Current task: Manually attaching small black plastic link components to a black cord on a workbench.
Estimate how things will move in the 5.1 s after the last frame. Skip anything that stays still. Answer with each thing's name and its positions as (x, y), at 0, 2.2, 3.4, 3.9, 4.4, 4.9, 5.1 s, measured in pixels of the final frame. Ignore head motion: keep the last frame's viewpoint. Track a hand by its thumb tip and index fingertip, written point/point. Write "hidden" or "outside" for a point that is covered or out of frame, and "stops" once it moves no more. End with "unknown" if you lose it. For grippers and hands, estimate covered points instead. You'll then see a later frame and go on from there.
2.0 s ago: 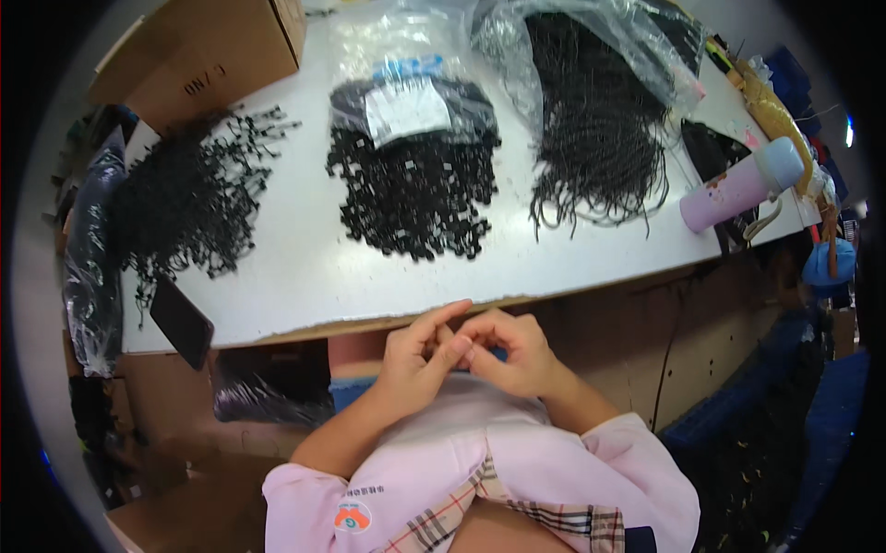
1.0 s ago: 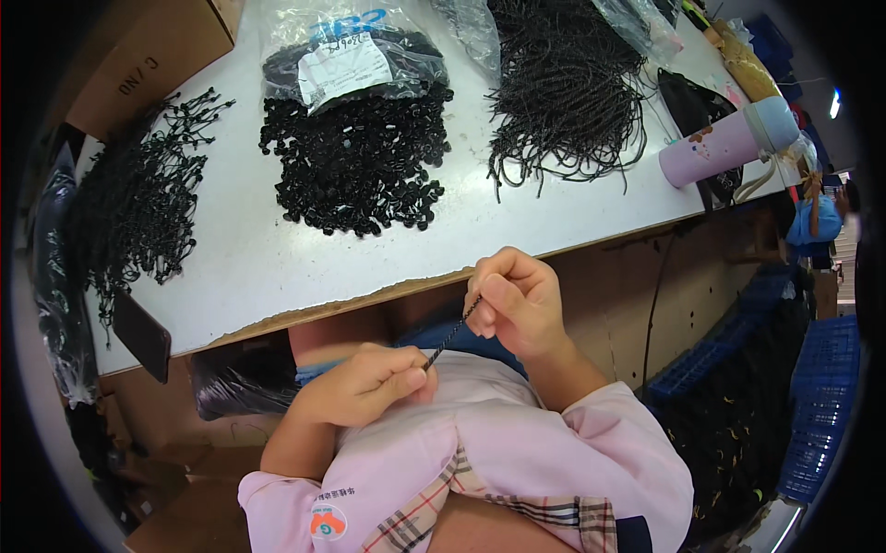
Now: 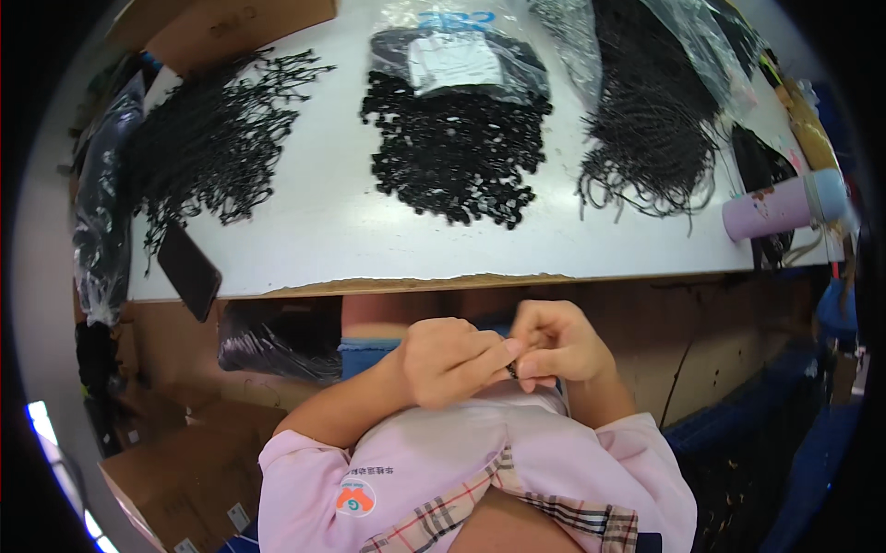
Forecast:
left hand: (499, 356)/(502, 347) (413, 214)/(410, 209) (498, 323)/(514, 298) (498, 324)/(517, 300) (480, 292)/(481, 282) (506, 323)/(522, 285) (501, 321)/(514, 299)
right hand: (517, 358)/(517, 343) (549, 270)/(553, 267) (522, 317)/(523, 305) (522, 317)/(513, 304) (488, 322)/(491, 313) (526, 323)/(514, 318) (522, 318)/(514, 307)

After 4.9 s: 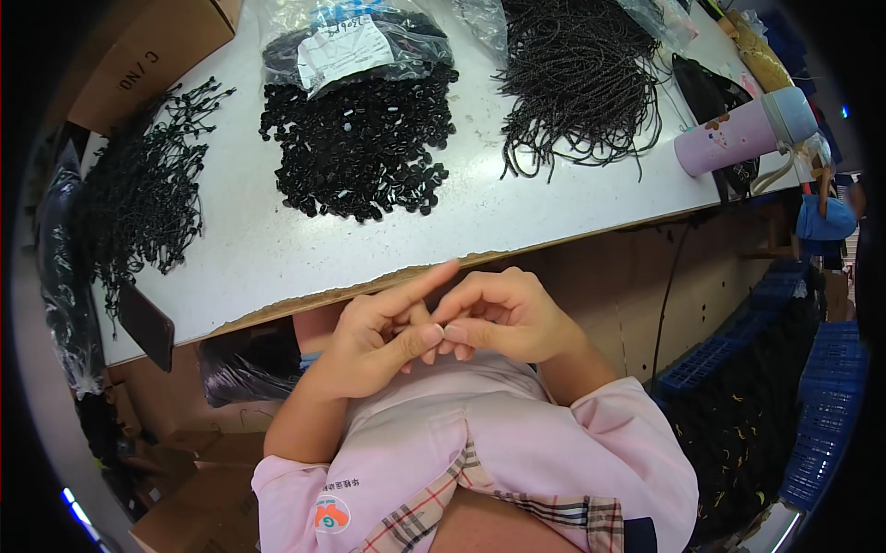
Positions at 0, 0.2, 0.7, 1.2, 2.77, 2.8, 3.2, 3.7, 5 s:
black braided cord: hidden hidden (454, 303) (435, 286) (437, 325) (434, 330) (312, 256) (197, 224) (197, 224)
black braided cord: hidden hidden hidden hidden hidden hidden hidden (535, 172) (452, 240)
left hand: (435, 321)/(447, 274) (433, 317)/(443, 290) (433, 327)/(431, 321) (440, 306)/(442, 344) (446, 315)/(438, 316) (448, 321)/(441, 318) (263, 271)/(255, 264) (316, 215)/(308, 212) (427, 318)/(443, 293)
right hand: (457, 316)/(443, 313) (452, 311)/(442, 301) (480, 272)/(475, 271) (445, 341)/(451, 333) (465, 312)/(467, 290) (463, 318)/(465, 293) (446, 247)/(444, 216) (525, 165)/(527, 156) (455, 309)/(453, 302)

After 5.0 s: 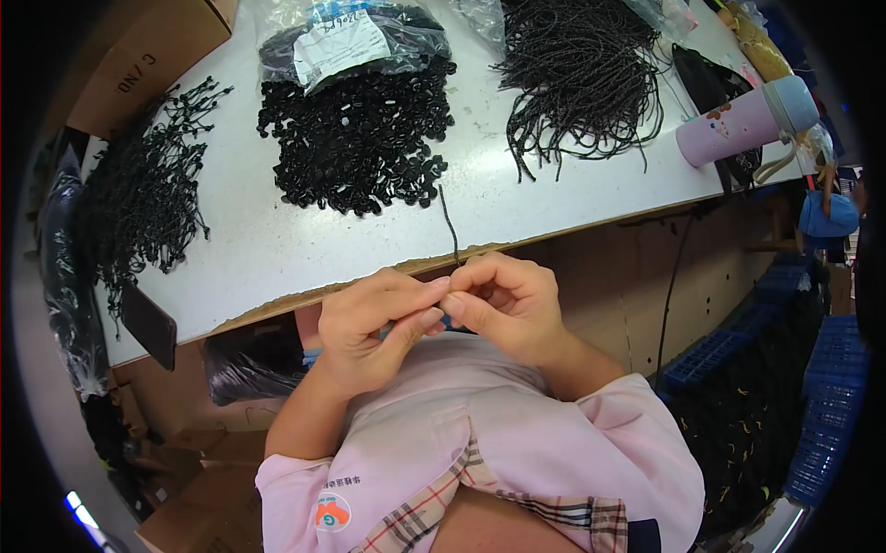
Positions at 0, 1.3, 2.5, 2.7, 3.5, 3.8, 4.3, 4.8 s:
black braided cord: (451, 232) (395, 312) (445, 301) (452, 299) (457, 333) (459, 347) (450, 303) (472, 339)
left hand: (427, 311)/(443, 285) (344, 327)/(353, 302) (431, 300)/(437, 282) (435, 327)/(433, 319) (430, 316)/(424, 321) (448, 337)/(457, 319) (440, 307)/(442, 299) (466, 350)/(458, 342)
right hand: (455, 301)/(454, 294) (442, 311)/(440, 297) (452, 293)/(448, 282) (474, 271)/(470, 270) (446, 314)/(449, 305) (471, 346)/(459, 327) (471, 311)/(465, 303) (489, 323)/(495, 308)

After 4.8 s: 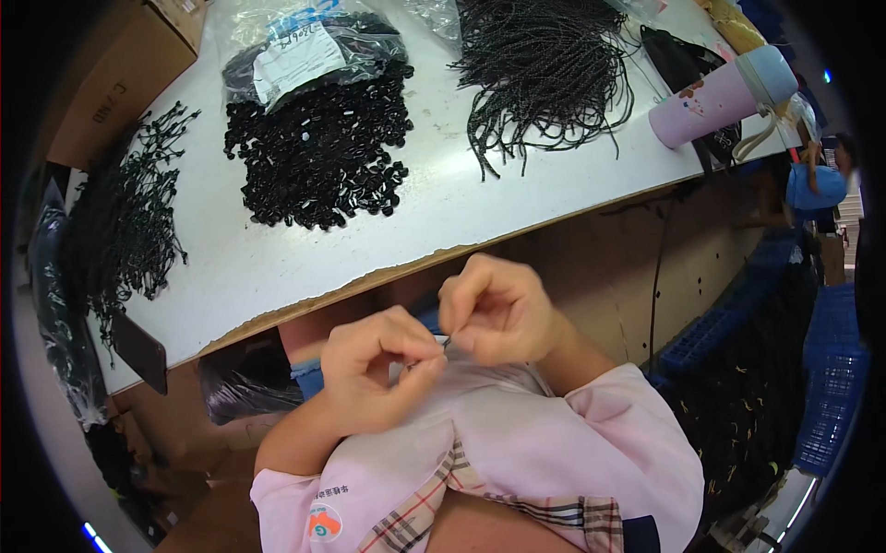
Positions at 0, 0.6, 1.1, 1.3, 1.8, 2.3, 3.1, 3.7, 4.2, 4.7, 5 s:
black braided cord: hidden hidden (482, 212) (493, 223) (493, 231) (455, 264) (398, 314) (407, 304) (441, 309) (409, 289) (417, 313)
left hand: (439, 356)/(430, 348) (253, 233)/(244, 228) (303, 238)/(301, 224) (374, 293)/(380, 272) (402, 323)/(409, 295) (400, 323)/(402, 293) (394, 292)/(399, 263) (403, 315)/(404, 291) (412, 355)/(412, 363) (412, 320)/(416, 346) (402, 311)/(412, 354)
right hand: (461, 327)/(465, 311) (516, 158)/(513, 151) (412, 279)/(398, 270) (414, 300)/(402, 282) (423, 315)/(421, 306) (419, 306)/(411, 303) (419, 305)/(409, 304) (423, 308)/(412, 299) (465, 262)/(457, 271) (423, 345)/(426, 338) (424, 325)/(428, 308)

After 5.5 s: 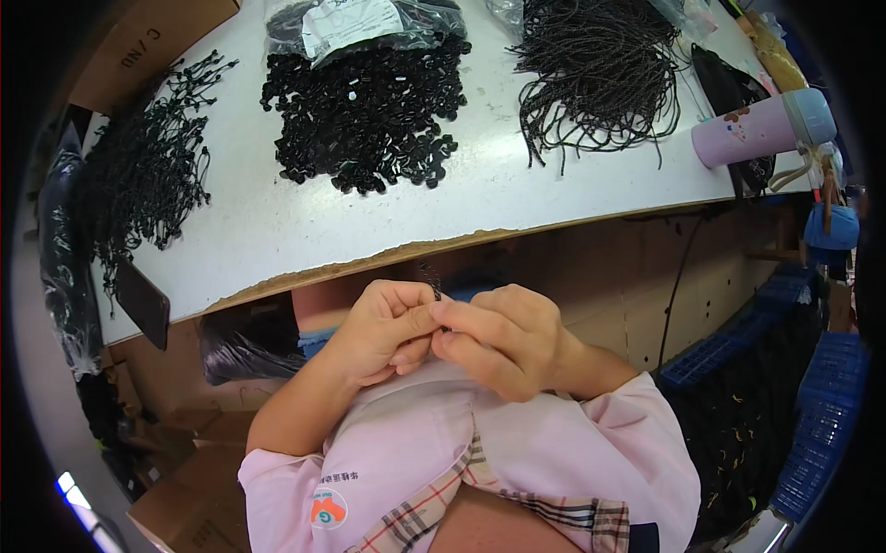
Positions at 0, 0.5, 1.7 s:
black braided cord: (432, 281) (444, 338) (464, 330)
left hand: (443, 297)/(442, 329) (435, 320)/(438, 309) (459, 338)/(452, 327)
right hand: (448, 338)/(458, 336) (453, 318)/(454, 313) (476, 319)/(484, 297)

